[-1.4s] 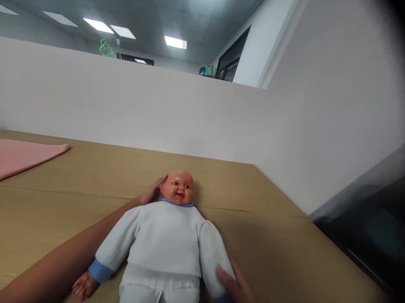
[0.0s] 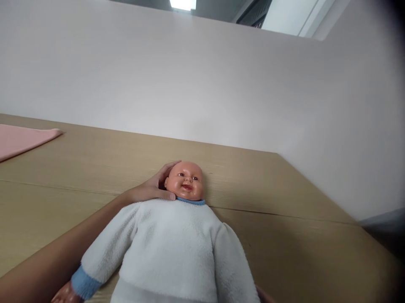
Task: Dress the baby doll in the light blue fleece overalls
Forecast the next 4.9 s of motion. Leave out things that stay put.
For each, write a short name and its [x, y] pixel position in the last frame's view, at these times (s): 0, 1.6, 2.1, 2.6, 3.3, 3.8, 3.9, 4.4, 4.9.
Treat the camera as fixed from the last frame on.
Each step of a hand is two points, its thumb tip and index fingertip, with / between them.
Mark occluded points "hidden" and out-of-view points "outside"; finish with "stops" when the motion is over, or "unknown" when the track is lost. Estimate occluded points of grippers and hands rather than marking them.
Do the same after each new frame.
baby doll in white outfit: [172, 257] [173, 255] outside stops
right hand: [180, 182]/[179, 169] outside unknown

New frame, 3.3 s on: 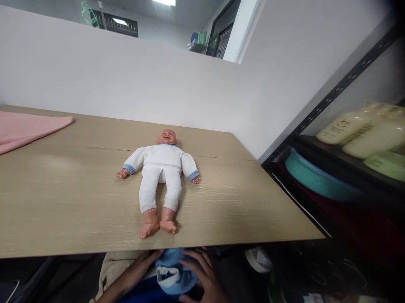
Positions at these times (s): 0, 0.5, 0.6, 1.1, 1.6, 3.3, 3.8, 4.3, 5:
light blue fleece overalls: [175, 273] [185, 275] [185, 281] [190, 259] [193, 171] [141, 171] [178, 165] [171, 165] [178, 154]
left hand: [162, 250]/[168, 243] [171, 278]/[167, 269] [166, 283]/[163, 275] [158, 247]/[175, 209] [185, 136]/[182, 138] unknown
right hand: outside/[179, 264] [208, 249]/[205, 248] [210, 251]/[207, 249] [204, 219]/[208, 227] [204, 111]/[197, 127] [180, 145]/[181, 144] [171, 132]/[172, 130] [171, 155]/[166, 145] [177, 132]/[169, 129]

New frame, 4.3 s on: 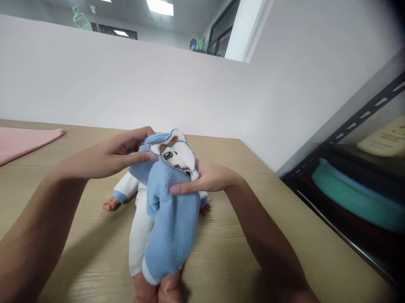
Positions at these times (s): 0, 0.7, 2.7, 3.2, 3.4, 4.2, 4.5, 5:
light blue fleece overalls: [171, 200] [180, 185] [177, 201] [167, 269] [166, 266] [160, 274] [155, 290] [150, 291]
left hand: [159, 154]/[158, 153] [161, 186]/[145, 190] [164, 192]/[165, 166] [145, 266]/[148, 244] [144, 261]/[148, 239] [140, 263]/[139, 248] [133, 280]/[134, 260] [133, 280]/[135, 269]
right hand: [169, 192]/[163, 170] [178, 159]/[167, 150] [182, 196]/[186, 199] [170, 262]/[163, 246] [168, 258]/[157, 237] [163, 270]/[161, 252] [156, 283]/[154, 263] [154, 279]/[151, 247]

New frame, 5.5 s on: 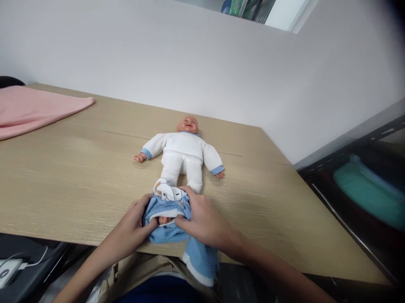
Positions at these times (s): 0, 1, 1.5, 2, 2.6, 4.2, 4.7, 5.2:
light blue fleece overalls: [174, 224] [184, 203] [193, 207] [191, 202] [191, 202] [192, 192] stops
left hand: [160, 214]/[160, 195] [160, 189]/[163, 185] [178, 170]/[179, 161] [202, 183]/[207, 182] [195, 189]/[198, 189] [188, 201]/[187, 192] [194, 193]/[195, 189] [187, 192]/[187, 187]
right hand: [177, 217]/[174, 197] [189, 198]/[183, 178] [203, 196]/[194, 193] [207, 219]/[198, 209] [210, 207]/[198, 198] [212, 202]/[200, 191] [217, 214]/[203, 200] [220, 208]/[201, 193]

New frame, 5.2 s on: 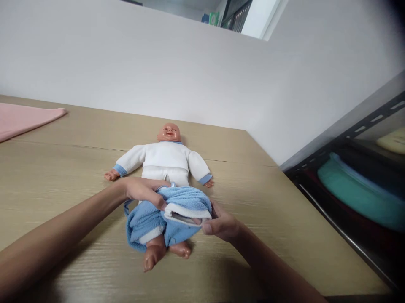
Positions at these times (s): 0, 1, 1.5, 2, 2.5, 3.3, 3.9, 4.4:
light blue fleece overalls: [168, 216] [177, 239] [176, 242] [172, 233] [170, 225] [167, 221] [172, 217] [171, 213]
left hand: [165, 214]/[167, 206] [174, 236]/[178, 214] [177, 236]/[186, 212] [182, 226]/[193, 201] [178, 222]/[180, 214] [162, 210]/[146, 206] [150, 215]/[147, 205] [143, 210]/[151, 199]
right hand: [201, 236]/[181, 214] [194, 249]/[200, 236] [200, 244]/[203, 225] [196, 235]/[203, 215] [199, 225]/[194, 211] [198, 201]/[196, 208] [192, 187]/[189, 187] [186, 193]/[190, 187]

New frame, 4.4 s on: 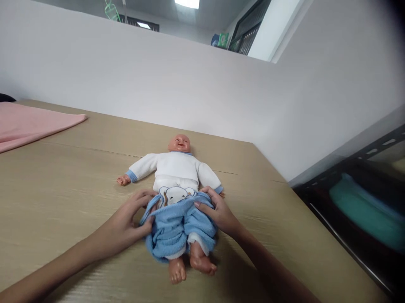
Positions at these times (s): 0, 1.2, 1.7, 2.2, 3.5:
light blue fleece overalls: [180, 222] [176, 198] [174, 202] stops
left hand: [154, 216]/[162, 206] [160, 175]/[156, 177] [158, 170]/[164, 172] [164, 171]/[165, 175] [162, 173]/[160, 178]
right hand: [195, 203]/[198, 198] [195, 177]/[196, 184] [201, 176]/[199, 177] [192, 180]/[191, 178] [193, 181]/[194, 178]

